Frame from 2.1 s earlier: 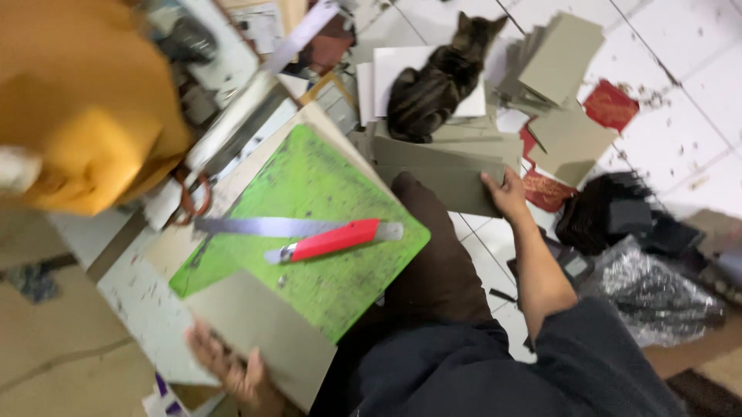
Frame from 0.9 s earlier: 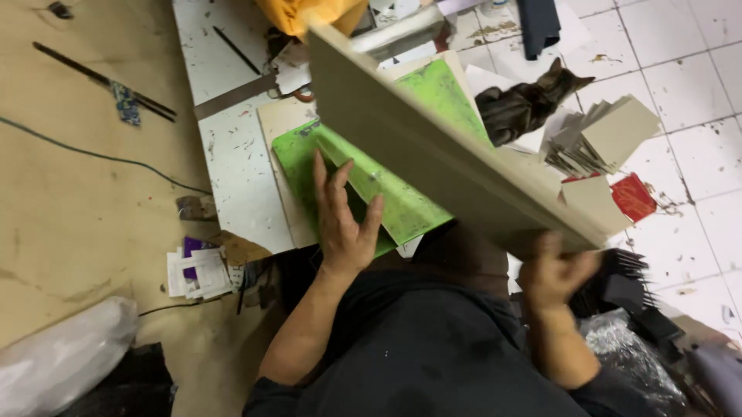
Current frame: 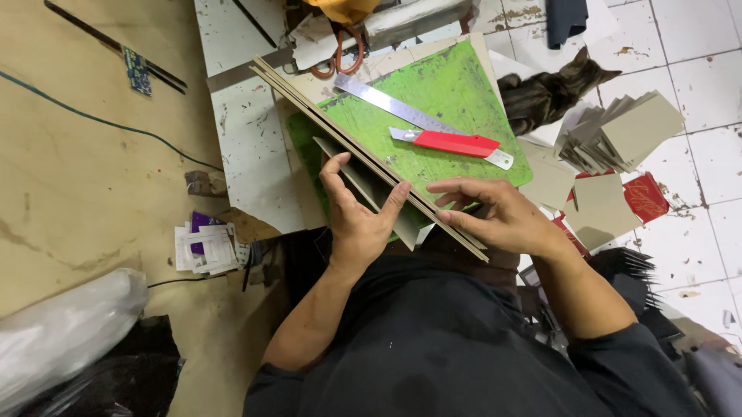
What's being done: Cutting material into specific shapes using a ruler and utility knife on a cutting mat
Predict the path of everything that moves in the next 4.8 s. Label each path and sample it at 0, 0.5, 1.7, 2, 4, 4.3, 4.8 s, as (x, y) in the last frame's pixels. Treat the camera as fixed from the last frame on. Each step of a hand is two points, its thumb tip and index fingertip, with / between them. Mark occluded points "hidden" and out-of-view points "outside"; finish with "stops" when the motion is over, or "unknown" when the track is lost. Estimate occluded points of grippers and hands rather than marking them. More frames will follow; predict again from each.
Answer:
red utility knife: (450, 142) (450, 142) (450, 142) (450, 142) (450, 142) (450, 142) (454, 110)
steel ruler: (417, 118) (417, 118) (417, 118) (417, 118) (417, 118) (417, 118) (403, 88)
small grey cardboard sheet: (371, 191) (370, 190) (386, 210) (386, 200) hidden (426, 165) (420, 212)
stack of long grey cardboard strips: (366, 161) (368, 161) (390, 162) (399, 161) (372, 163) (425, 123) (397, 166)
stack of long grey cardboard strips: (371, 155) (381, 144) (560, 169) (623, 231) (550, 164) stops
left hand: (406, 185)/(345, 156) (408, 182)/(345, 151) (401, 188)/(345, 138) (404, 186)/(360, 140) (379, 181)/(327, 144) (443, 142)/(390, 88) (423, 178)/(393, 143)
right hand: (438, 219)/(427, 188) (444, 208)/(432, 182) (697, 254)/(693, 220) (713, 288)/(710, 267) (505, 149)/(505, 139) (601, 118)/(597, 108) (458, 127)/(462, 101)

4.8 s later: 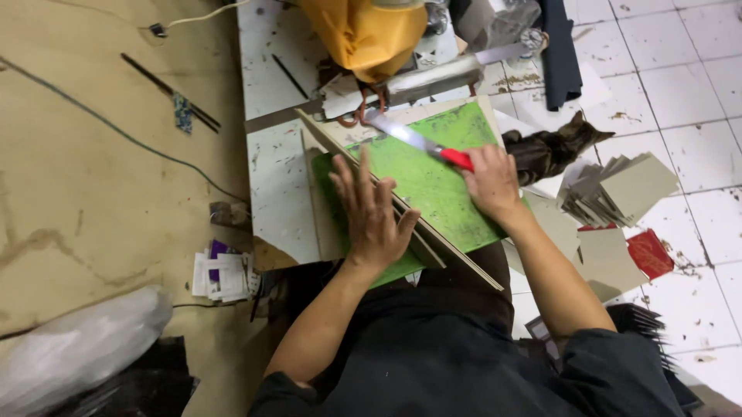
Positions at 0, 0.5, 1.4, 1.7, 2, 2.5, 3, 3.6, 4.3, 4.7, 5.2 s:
red utility knife: (458, 159) (477, 149) stops
steel ruler: (412, 138) (444, 140) stops
small grey cardboard sheet: (420, 246) (418, 244) (417, 243) (417, 243) (419, 233) (422, 213) hidden hidden hidden hidden hidden
stack of long grey cardboard strips: (400, 203) (406, 199) (458, 200) (462, 211) (469, 211) (473, 203) (472, 208) (474, 209) (488, 209) (474, 206) (479, 208)
left hand: (423, 213)/(398, 183) (426, 192)/(397, 200) (370, 196)/(333, 170) (364, 202)/(346, 196) (331, 218)/(351, 192) (362, 218)/(341, 191) (353, 231)/(334, 206) (373, 233)/(341, 207) (371, 233)/(371, 217) (359, 238)/(358, 217) (349, 248)/(353, 225)
right hand: (462, 174)/(465, 151) (549, 220)/(513, 178) (523, 218)/(603, 186) (480, 303)/(476, 283) (475, 248)/(474, 241) (524, 206)/(581, 195) (522, 214)/(601, 183) (474, 215)/(463, 187) (486, 210)/(474, 194) (473, 209)/(485, 176) (490, 215)/(491, 204)

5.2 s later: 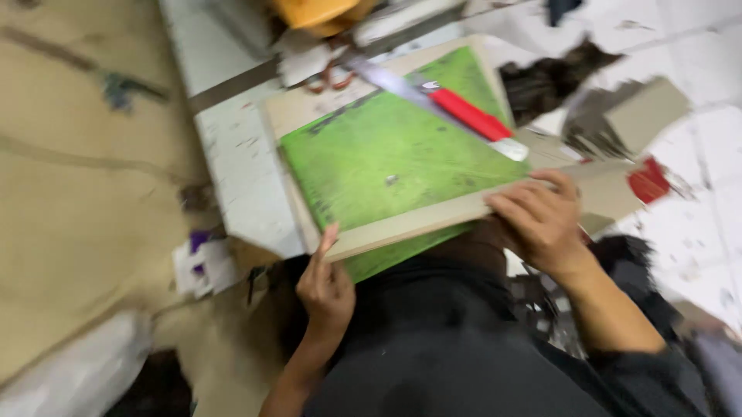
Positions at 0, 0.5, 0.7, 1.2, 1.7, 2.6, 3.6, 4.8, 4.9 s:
red utility knife: (468, 114) (468, 114) (468, 114) (468, 114) (468, 114) (466, 150) (451, 158) stops
steel ruler: (432, 108) (432, 108) (432, 108) (432, 108) (432, 108) (422, 125) (407, 141) stops
small grey cardboard sheet: hidden hidden hidden hidden (304, 258) (341, 206) (323, 208) (311, 219) (311, 218)
stack of long grey cardboard strips: (475, 207) (457, 215) (455, 217) (457, 217) (365, 217) (397, 160) (374, 171) (362, 181) (363, 180)
left hand: (329, 260)/(330, 235) (341, 256)/(309, 239) (332, 256)/(314, 240) (328, 253)/(332, 244) (261, 277)/(259, 281) (298, 219)/(300, 214) (296, 242)/(287, 222) (304, 254)/(295, 233) (303, 254)/(295, 233)
right hand: (488, 215)/(488, 201) (472, 213)/(480, 202) (472, 215)/(478, 203) (475, 214)/(471, 208) (487, 107)/(497, 87) (473, 182)/(489, 177) (393, 205)/(386, 195) (336, 258)/(279, 206) (337, 258)/(279, 207)

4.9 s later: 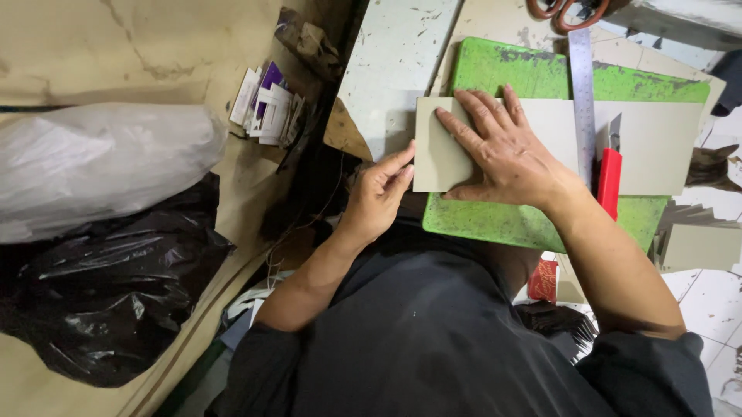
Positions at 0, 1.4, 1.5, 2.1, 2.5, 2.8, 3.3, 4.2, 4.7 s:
small grey cardboard sheet: (461, 145) (476, 144) (476, 143) (478, 138) (502, 134) (502, 134) (502, 134) (481, 137) (479, 137)
stack of long grey cardboard strips: (554, 146) (561, 145) (560, 145) (565, 140) (590, 134) (590, 134) (590, 134) (566, 138) (564, 138)
left hand: (412, 171)/(416, 145) (427, 174)/(410, 140) (425, 175)/(410, 141) (422, 166)/(406, 137) (454, 152)/(441, 105) (516, 126)/(528, 91) (516, 123)/(524, 86) (421, 148)/(415, 118) (421, 148)/(419, 119)
right hand: (448, 199)/(437, 109) (665, 168)/(686, 163) (664, 167)/(686, 163) (667, 163)/(689, 161) (648, 169)/(689, 157) (542, 184)/(549, 168) (541, 180)/(545, 169) (529, 182)/(539, 161) (531, 183)/(538, 164)

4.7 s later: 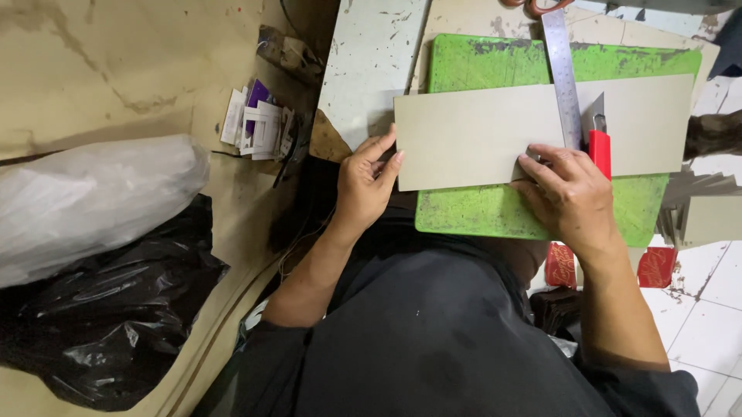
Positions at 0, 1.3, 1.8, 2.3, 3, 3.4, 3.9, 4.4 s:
left hand: (402, 155)/(397, 126) (398, 168)/(389, 147) (392, 124)/(384, 93) (395, 125)/(385, 95) (398, 178)/(398, 153) (400, 181)/(398, 153) (397, 177)/(395, 149) (395, 167)/(383, 134)
right hand: (517, 179)/(521, 159) (507, 182)/(524, 158) (513, 177)/(526, 151) (519, 185)/(536, 152) (519, 186)/(535, 159) (522, 183)/(529, 164) (520, 181)/(526, 164) (612, 153)/(638, 133)

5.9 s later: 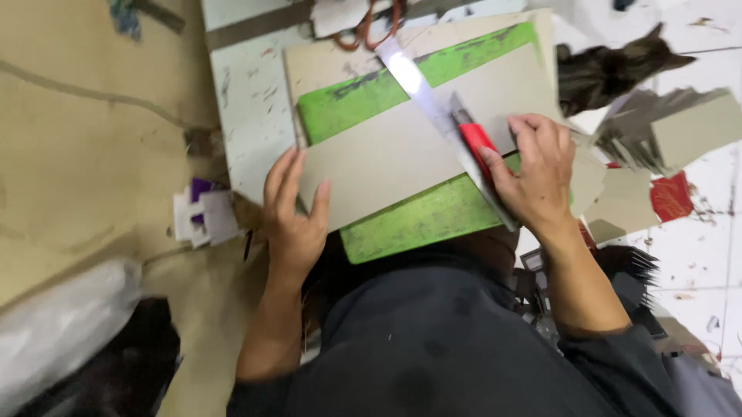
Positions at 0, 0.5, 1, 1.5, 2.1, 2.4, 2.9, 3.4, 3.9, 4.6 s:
red utility knife: (477, 145) (477, 150) (508, 152) (498, 191) (493, 223) (440, 241) (438, 235) (439, 234) (444, 249) (448, 247)
steel ruler: (444, 130) (444, 130) (444, 130) (444, 130) (456, 118) (410, 138) (410, 135) (412, 134) stops
left hand: (324, 182)/(303, 153) (292, 228)/(276, 205) (349, 177)/(341, 153) (409, 150)/(396, 120) (418, 152)/(400, 119) (399, 144)/(394, 123) (401, 142)/(403, 113) stops
right hand: (485, 149)/(510, 122) (469, 156)/(496, 126) (493, 156)/(511, 136) (480, 208)/(502, 176) (483, 226)/(495, 192) (441, 245)/(448, 212) (441, 239)/(445, 204) (441, 238)/(447, 204) (448, 251)/(449, 217) (450, 249)/(451, 214)

